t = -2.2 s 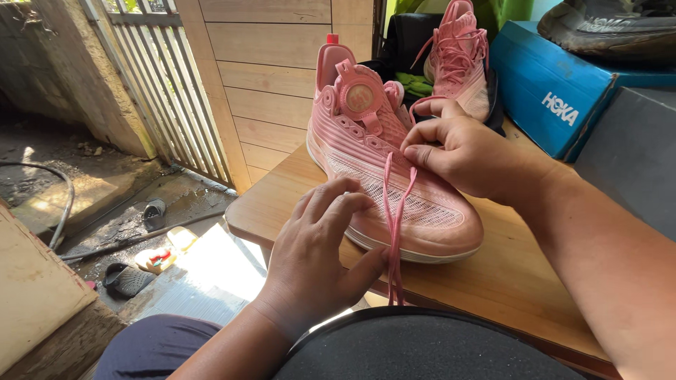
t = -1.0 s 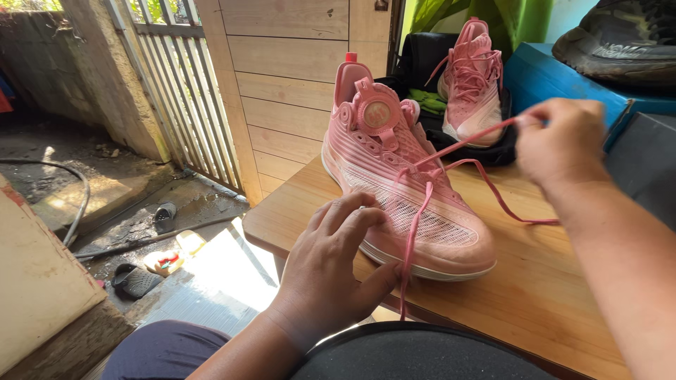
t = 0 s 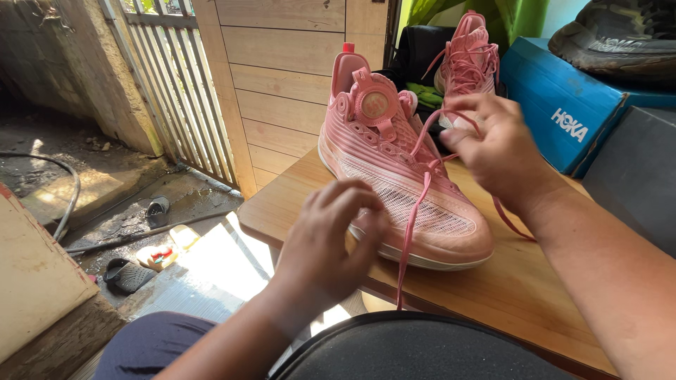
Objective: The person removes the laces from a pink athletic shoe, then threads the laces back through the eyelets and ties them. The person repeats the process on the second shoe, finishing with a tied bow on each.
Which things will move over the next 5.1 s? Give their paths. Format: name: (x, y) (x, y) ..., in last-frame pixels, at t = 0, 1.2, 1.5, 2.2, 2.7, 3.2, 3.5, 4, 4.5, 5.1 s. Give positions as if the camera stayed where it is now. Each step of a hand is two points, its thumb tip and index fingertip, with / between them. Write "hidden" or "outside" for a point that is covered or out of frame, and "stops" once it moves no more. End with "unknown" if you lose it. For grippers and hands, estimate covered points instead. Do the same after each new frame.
pink athletic shoe with round tongue badge: (399, 179) (398, 178) (397, 179) (397, 176) (396, 177) (399, 176) (399, 177) (398, 181) (400, 180) (351, 180)
pink shoelace: (431, 169) (418, 177) (418, 179) (419, 178) (419, 177) (430, 167) (430, 167) (426, 172) (423, 184) (393, 173)
left hand: (387, 227)/(377, 209) (406, 185)/(388, 165) (404, 186)/(395, 160) (408, 190)/(407, 163) (417, 176)/(410, 163) (415, 175)/(395, 153) (403, 172)/(388, 150) (408, 159)/(398, 156) (425, 160)/(414, 157) (362, 173)/(355, 166)
right hand: (448, 136)/(450, 115) (421, 154)/(420, 156) (418, 157)/(419, 159) (415, 151)/(414, 152) (419, 148)/(416, 154) (462, 119)/(460, 126) (480, 123)/(482, 120) (453, 176)/(454, 179) (444, 191)/(446, 217) (440, 132)/(433, 108)

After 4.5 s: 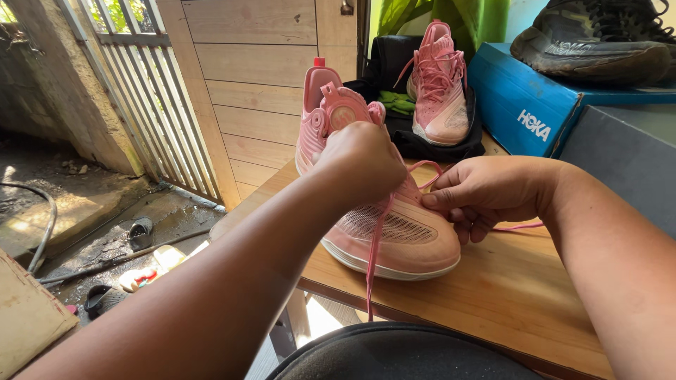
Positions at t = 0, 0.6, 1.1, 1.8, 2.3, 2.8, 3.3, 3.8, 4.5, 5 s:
pink athletic shoe with round tongue badge: (375, 188) (327, 191) (351, 192) (369, 187) (364, 182) stops
pink shoelace: (399, 190) (369, 181) (374, 191) (394, 196) (366, 183) (382, 192) (351, 176) (350, 175) (367, 189) (327, 179)
left hand: (399, 167)/(389, 165) (338, 183)/(331, 176) (350, 181)/(350, 177) (375, 184)/(389, 161) (328, 141)/(331, 145) (370, 177)/(368, 172) (323, 144)/(328, 125) (317, 140)/(315, 138) (352, 186)/(354, 181) (265, 162)/(261, 151)
right hand: (419, 196)/(424, 221) (412, 139)/(405, 117) (427, 138)/(421, 116) (450, 140)/(452, 134) (449, 143)/(451, 137) (446, 143)/(449, 135) (449, 140)/(449, 135) (462, 138)/(454, 133) stops

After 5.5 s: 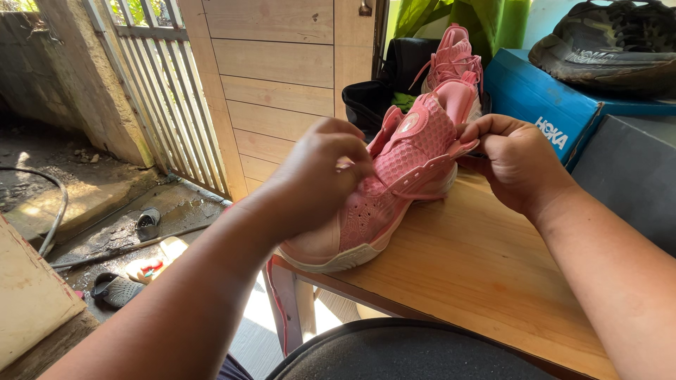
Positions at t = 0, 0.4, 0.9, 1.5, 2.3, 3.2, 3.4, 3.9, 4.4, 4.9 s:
pink shoelace: (364, 179) (338, 173) (388, 191) (293, 184) (370, 182) (378, 181) (382, 180) (372, 172) (374, 174) (335, 184)
left hand: (367, 171)/(365, 172) (294, 149)/(293, 153) (373, 180)/(376, 175) (290, 161)/(284, 154) (367, 185)/(365, 181) (363, 179)/(366, 177) (367, 172)/(362, 169) (379, 187)/(381, 174) (371, 178)/(369, 176) (346, 137)/(349, 147)
right hand: (476, 142)/(466, 137) (473, 141)/(465, 135) (476, 142)/(466, 136) (470, 132)/(456, 132) (393, 202)/(378, 181) (390, 197)/(397, 189) (391, 206)/(387, 186) (391, 201)/(384, 182) (383, 204)/(382, 185) (387, 192)/(387, 185)

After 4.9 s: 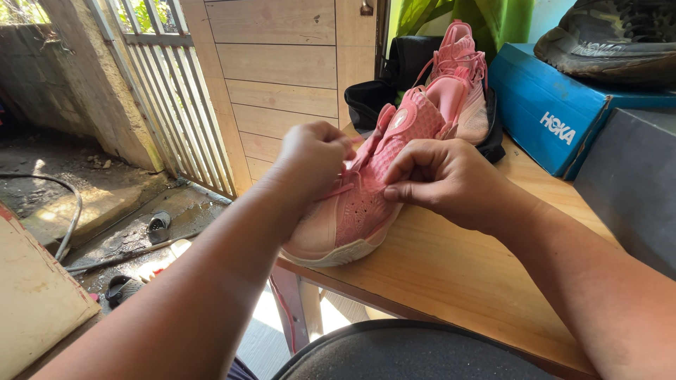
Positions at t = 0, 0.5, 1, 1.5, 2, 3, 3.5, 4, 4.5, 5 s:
pink athletic shoe with round tongue badge: (374, 177) (425, 184) (424, 184) (418, 179) (403, 189) stops
pink shoelace: (338, 188) (392, 233) (402, 220) (402, 220) (380, 216) (409, 194) (402, 206) (429, 183) (420, 189) (429, 182)
left hand: (349, 139)/(353, 149) (291, 185)/(287, 186) (389, 196)/(367, 184) (382, 210)/(352, 197) (381, 178)/(361, 151) (393, 192)/(362, 152) (397, 194)/(366, 155) stops
right hand: (391, 194)/(392, 187) (449, 156)/(450, 163) (442, 169)/(439, 164) (435, 153)/(437, 147) (418, 166)/(414, 157) (483, 113)/(480, 111) (445, 176)/(430, 151) (494, 119)/(514, 84) (435, 155)/(433, 150) (457, 130)/(460, 109)

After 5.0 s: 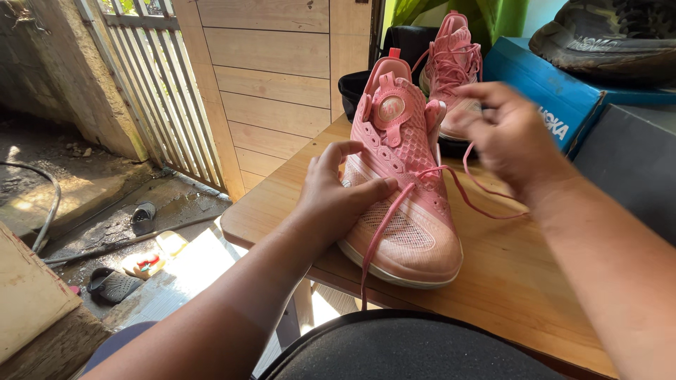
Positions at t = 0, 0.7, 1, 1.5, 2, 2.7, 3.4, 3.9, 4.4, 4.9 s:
pink athletic shoe with round tongue badge: (400, 182) (403, 178) (396, 179) (398, 178) (395, 177) (396, 175) (387, 175) stops
pink shoelace: (428, 174) (413, 179) (348, 185) (399, 181) (309, 191) (386, 184) (347, 192) (369, 177) (321, 189) (365, 181)
left hand: (397, 186)/(359, 146) (389, 182)/(363, 193) (277, 190)/(266, 199) (383, 196)/(373, 189) (218, 207)/(218, 212) (372, 185)/(366, 184) (356, 180)/(345, 152) (360, 172)/(358, 173) (301, 182)/(298, 167) (362, 182)/(356, 179)
right hand: (456, 122)/(459, 101) (440, 139)/(425, 127) (437, 139)/(424, 131) (451, 142)/(438, 134) (455, 144)/(445, 139) (463, 146)/(443, 139) (460, 148)/(438, 139) (461, 152)/(442, 139) stops

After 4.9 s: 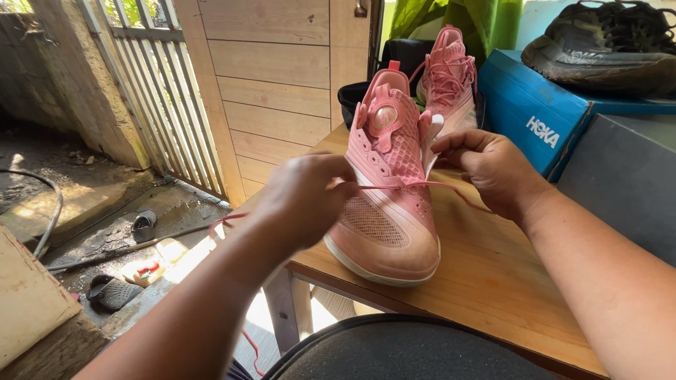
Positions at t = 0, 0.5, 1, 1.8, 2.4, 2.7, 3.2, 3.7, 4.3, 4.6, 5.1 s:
pink shoelace: (359, 188) (333, 195) (364, 201) (323, 254) (329, 266) (328, 266) (372, 135) (386, 127) (489, 84) (566, 64) (500, 111)
left hand: (356, 189)/(351, 186) (330, 198)/(321, 176) (373, 203)/(360, 202) (352, 180)/(363, 201) (356, 189)/(371, 209) (362, 185)/(364, 211) (374, 131)/(364, 151) (383, 131)/(373, 146) (457, 8)/(468, 30) (553, 30)/(535, 76) outside
right hand: (453, 159)/(435, 149) (446, 154)/(431, 150) (440, 153)/(430, 152) (423, 151)/(424, 145) (376, 197)/(386, 184) (371, 196)/(375, 171) (388, 156)/(430, 62) (407, 130)/(397, 126) (510, 111)/(492, 87) (594, 75)/(564, 96) (478, 103)/(438, 127)

